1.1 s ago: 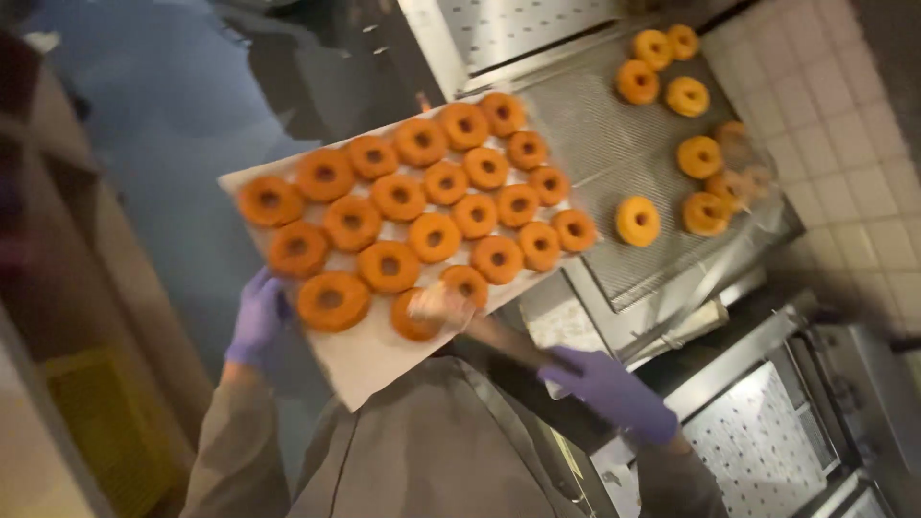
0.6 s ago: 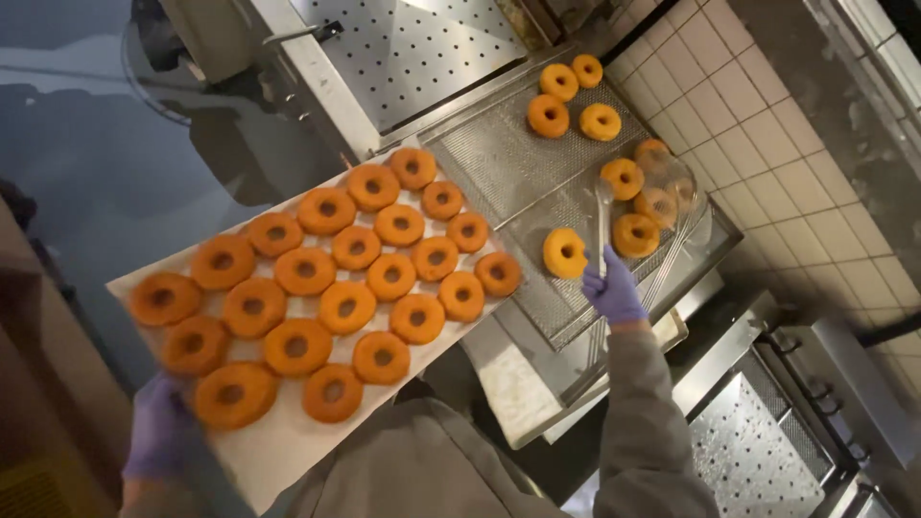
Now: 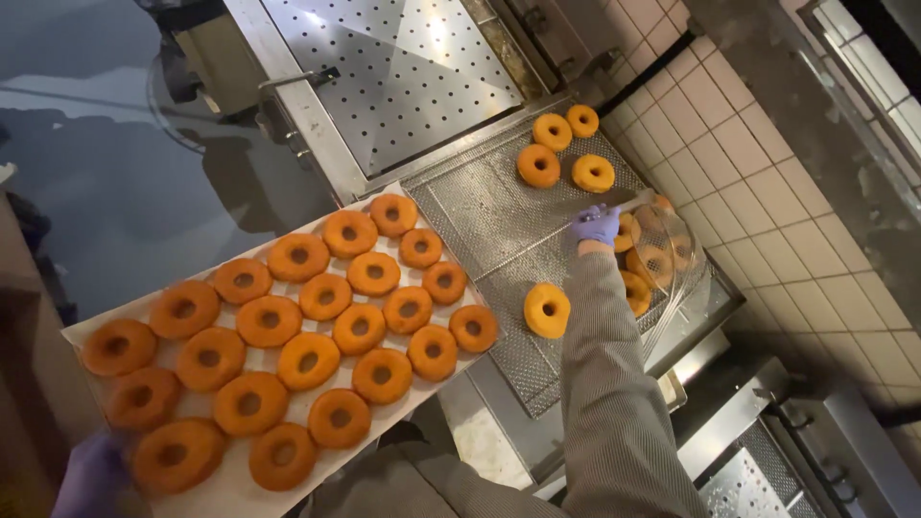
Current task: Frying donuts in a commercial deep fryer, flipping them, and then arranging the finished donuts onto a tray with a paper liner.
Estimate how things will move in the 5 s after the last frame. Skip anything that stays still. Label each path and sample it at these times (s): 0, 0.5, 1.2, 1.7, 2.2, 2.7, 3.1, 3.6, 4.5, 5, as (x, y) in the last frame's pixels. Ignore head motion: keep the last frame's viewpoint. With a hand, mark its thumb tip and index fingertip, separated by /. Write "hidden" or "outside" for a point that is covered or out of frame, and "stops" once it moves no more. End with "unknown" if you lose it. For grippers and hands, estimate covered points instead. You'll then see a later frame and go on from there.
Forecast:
paper-lined tray of donuts: (281, 360) (302, 343) (319, 338) (320, 329) (325, 327) (312, 327) (301, 333) (334, 332) (90, 113) outside
metal tongs: (622, 209) (546, 267) (527, 225) (471, 289) (349, 495) (559, 378) (558, 377) (573, 408) hidden hidden
golden-brown donut: (283, 456) (312, 432) (326, 421) (334, 411) (334, 414) (330, 415) (329, 419) (349, 415) (134, 190) (31, 75)
golden-brown donut: (655, 211) (557, 220) (520, 183) (417, 235) (246, 498) (259, 486) (261, 492) (278, 481) (22, 218) outside
light golden donut: (623, 232) (560, 259) (546, 269) (546, 269) (546, 269) (546, 269) (546, 269) (546, 269) hidden hidden
left hand: (140, 427)/(157, 424) (150, 418)/(165, 427) (163, 407)/(173, 416) (178, 401)/(185, 402) (173, 405)/(189, 396) (166, 409)/(176, 412) (164, 422)/(171, 425) (198, 395)/(207, 366) outside outside
right hand: (619, 203)/(605, 203) (549, 276)/(545, 294) (529, 227)/(524, 248) (513, 322)/(510, 346) (408, 514)/outside (558, 425)/(561, 432) (545, 417)/(577, 418) (463, 379)/(456, 360) (271, 122)/(262, 114) outside

